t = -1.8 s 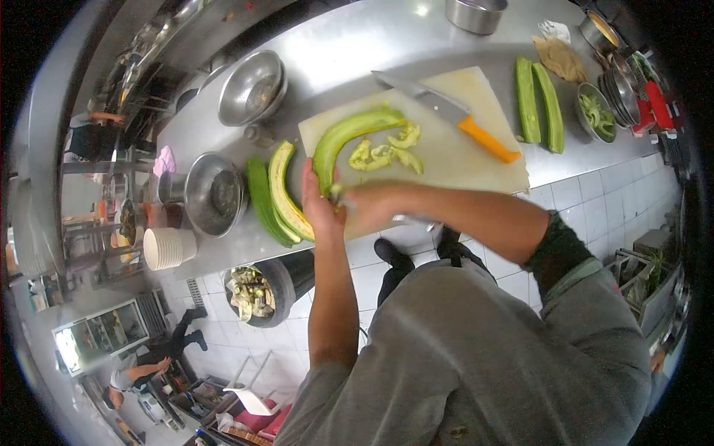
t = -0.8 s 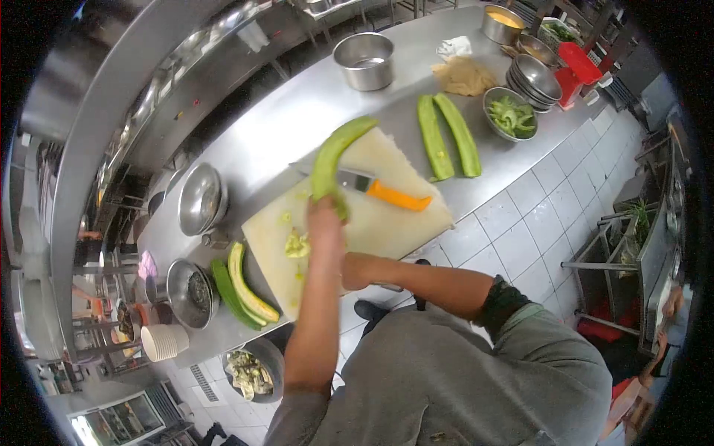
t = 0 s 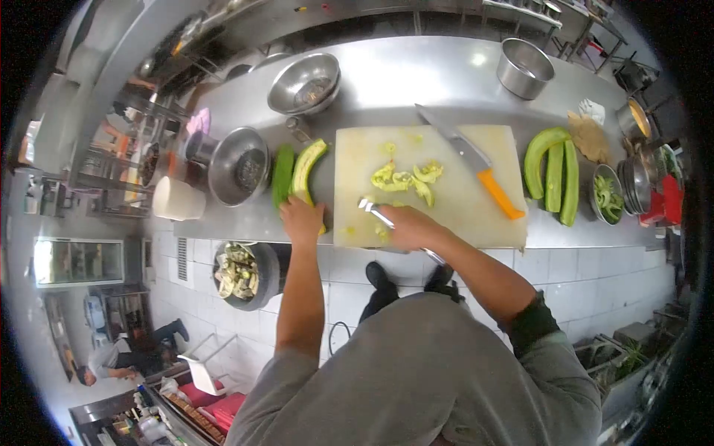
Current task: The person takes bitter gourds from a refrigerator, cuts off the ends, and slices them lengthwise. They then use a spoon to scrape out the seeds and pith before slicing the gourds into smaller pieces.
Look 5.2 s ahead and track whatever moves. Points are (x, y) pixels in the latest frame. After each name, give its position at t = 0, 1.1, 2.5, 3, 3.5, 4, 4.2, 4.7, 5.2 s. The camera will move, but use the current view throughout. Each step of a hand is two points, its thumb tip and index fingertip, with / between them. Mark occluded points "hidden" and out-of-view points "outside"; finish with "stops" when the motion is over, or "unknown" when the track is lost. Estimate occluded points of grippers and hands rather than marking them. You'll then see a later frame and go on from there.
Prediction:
metal tongs: (402, 231) (401, 219) (405, 203) (392, 242) (398, 214) (390, 233) (415, 227) (389, 220) (438, 206)
curved bitter gourd half: (301, 178) (358, 164) (370, 153) (371, 153) (369, 152) (372, 152) (365, 147) (374, 142) (320, 133)
left hand: (314, 207)/(294, 204) (366, 194)/(352, 166) (347, 178)/(353, 169) (347, 177)/(353, 167) (345, 177)/(351, 165) (349, 177)/(353, 164) (341, 164)/(344, 152) (344, 163)/(351, 157) (290, 132)/(294, 119)
right hand: (392, 233)/(385, 220) (382, 214)/(380, 201) (380, 199)/(375, 181) (375, 227)/(371, 208) (382, 211)/(377, 192) (367, 225)/(373, 218) (399, 226)/(395, 211) (375, 213)/(367, 195) (428, 203)/(417, 187)

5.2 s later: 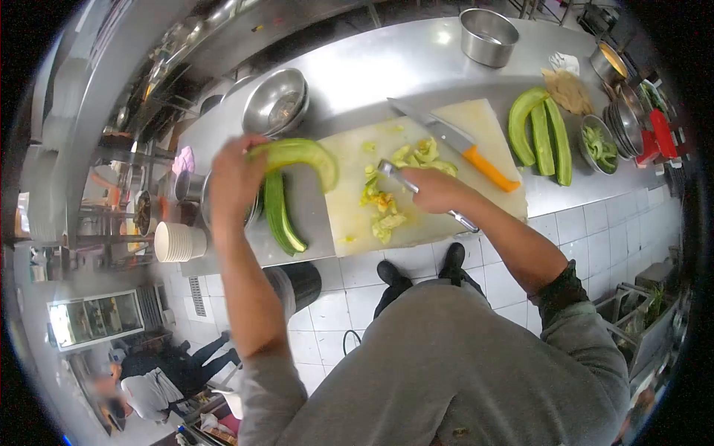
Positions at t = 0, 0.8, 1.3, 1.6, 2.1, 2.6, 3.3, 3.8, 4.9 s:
metal tongs: (430, 196) (385, 188) (383, 218) (391, 196) (387, 187) (403, 192) (391, 223) (393, 183) (384, 177)
curved bitter gourd half: (296, 151) (337, 168) (342, 175) (347, 167) (352, 173) (360, 160) (353, 148) (350, 165) (346, 164)
left hand: (265, 157)/(266, 143) (340, 185)/(316, 180) (356, 215)/(339, 197) (357, 209)/(337, 189) (323, 195)/(342, 194) (346, 182)/(353, 177) (340, 182)/(346, 171) (336, 184)/(344, 173) (334, 185)/(341, 172)
right hand: (419, 195)/(404, 182) (375, 186)/(366, 173) (364, 216)/(359, 200) (376, 205)/(368, 190) (371, 184)/(369, 168) (377, 204)/(375, 191) (375, 221)/(365, 210) (365, 181)/(363, 167) (355, 178)/(355, 164)

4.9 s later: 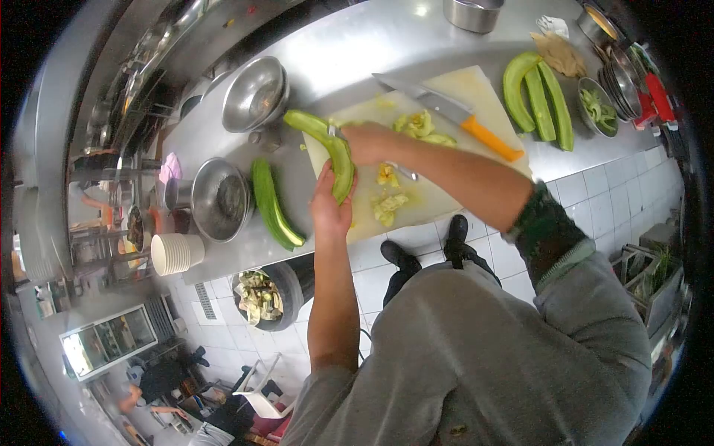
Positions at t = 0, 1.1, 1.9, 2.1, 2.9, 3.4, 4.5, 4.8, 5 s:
metal tongs: (379, 157) (399, 220) (393, 205) (372, 160) (394, 220) (391, 215) (384, 233) (415, 173) (423, 171)
curved bitter gourd half: (337, 148) (337, 146) (330, 151) (331, 150) (342, 154) (353, 107) (535, 83) stops
long bitter gourd half: (264, 205) (264, 205) (264, 205) (264, 205) (264, 205) (264, 205) (267, 191) (274, 207) (271, 201)
left hand: (327, 171)/(333, 157) (329, 177)/(333, 159) (317, 181)/(325, 168) (321, 179)/(329, 164) (331, 145)/(331, 146) (344, 81)/(340, 81) (285, 212)/(258, 212) (285, 225)/(275, 229) (278, 222)/(264, 229)
right hand: (349, 162)/(347, 147) (378, 226)/(373, 210) (368, 199)/(361, 183) (353, 169)/(346, 155) (384, 217)/(372, 202) (394, 224)/(375, 199) (373, 234)/(360, 221) (400, 171)/(392, 148) (410, 170)/(403, 144)

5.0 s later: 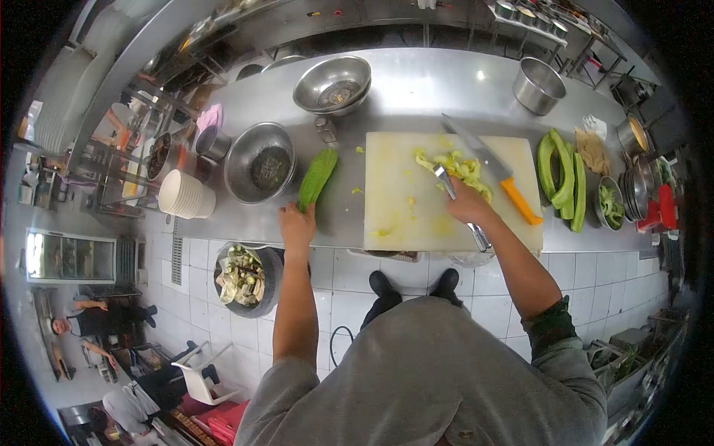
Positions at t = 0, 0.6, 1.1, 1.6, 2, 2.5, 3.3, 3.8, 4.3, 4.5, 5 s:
metal tongs: (462, 209) (441, 202) (449, 201) (446, 192) (447, 215) (463, 195) (443, 217) (450, 216) (440, 246) (459, 186) (460, 249)
long bitter gourd half: (315, 184) (413, 159) (426, 162) (424, 151) (428, 153) (429, 158) (435, 152) (428, 156) (423, 157) (422, 157) (405, 169)
left hand: (312, 207)/(294, 208) (415, 197)/(402, 168) (412, 202)/(403, 179) (407, 188)/(401, 186) (405, 179)/(408, 171) (406, 197)/(405, 177) (404, 177)/(413, 169) (403, 181)/(410, 169) (398, 179)/(407, 170) (394, 178)/(400, 170) (402, 170)/(401, 158)
right hand: (453, 203)/(451, 180) (431, 197)/(424, 182) (439, 196)/(431, 183) (431, 181)/(432, 173) (429, 206)/(429, 194) (448, 193)/(445, 178) (434, 212)/(429, 203) (434, 216)/(426, 211) (429, 224)/(422, 204) (441, 191)/(437, 179) (448, 249)/(438, 240)

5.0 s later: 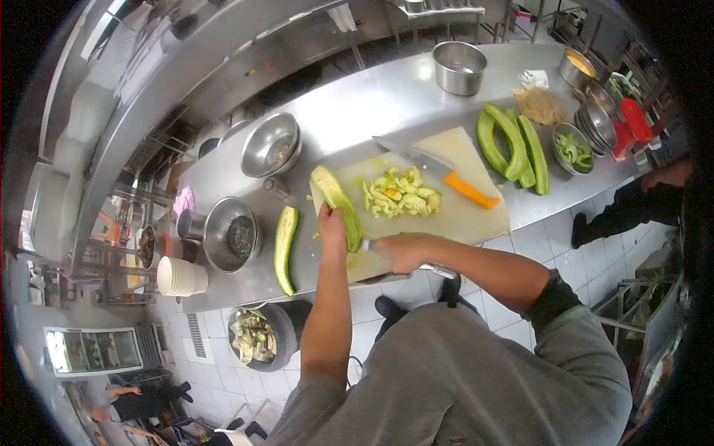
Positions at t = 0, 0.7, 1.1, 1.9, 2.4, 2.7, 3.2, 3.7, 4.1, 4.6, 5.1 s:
metal tongs: (413, 261) (362, 207) (364, 176) (372, 201) (385, 243) (369, 226) (377, 252) (383, 243) (372, 252) (371, 236) (382, 245)
long bitter gourd half: (339, 206) (308, 233) (305, 216) (340, 202) (340, 198) (330, 202) (337, 194) (336, 192) (334, 189) (340, 192) (337, 186)
left hand: (342, 207)/(339, 196) (315, 229)/(310, 217) (286, 261)/(292, 242) (348, 240)/(331, 214) (345, 230)/(333, 209) (318, 223)/(329, 212) (330, 217)/(332, 210) (323, 208)/(328, 199) stops
right hand: (400, 265)/(390, 259) (343, 191)/(353, 188) (341, 172)/(351, 165) (363, 219)/(364, 215) (369, 239)/(361, 223) (348, 229)/(345, 220) (366, 254)/(355, 245) (368, 243)/(358, 229) (351, 243)/(347, 228) (350, 231)/(345, 218) (355, 246)/(351, 226)

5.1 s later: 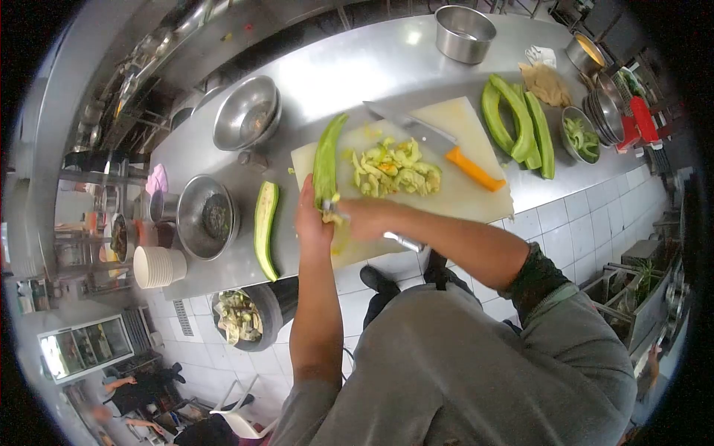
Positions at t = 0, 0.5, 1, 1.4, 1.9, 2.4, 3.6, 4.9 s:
metal tongs: (377, 229) (376, 191) (375, 197) (374, 219) (375, 232) (370, 221) (366, 205) (369, 212)
long bitter gourd half: (325, 161) (329, 159) (331, 162) (327, 161) (325, 154) (491, 107) (503, 113) (503, 113)
long bitter gourd half: (263, 229) (263, 229) (263, 229) (263, 229) (263, 229) (263, 229) (325, 191) (323, 186)
left hand: (309, 186)/(314, 174) (304, 184)/(311, 169) (316, 190)/(308, 173) (317, 187)/(311, 172) (308, 185)/(304, 173) (499, 128)/(489, 122) (335, 208)/(315, 184) (299, 212)/(310, 200)
right hand: (346, 231)/(340, 207) (351, 194)/(347, 179) (352, 205)/(348, 188) (348, 214)/(339, 200) (360, 233)/(344, 219) (378, 226)/(375, 225) (342, 206)/(334, 192) (334, 219)/(334, 214)

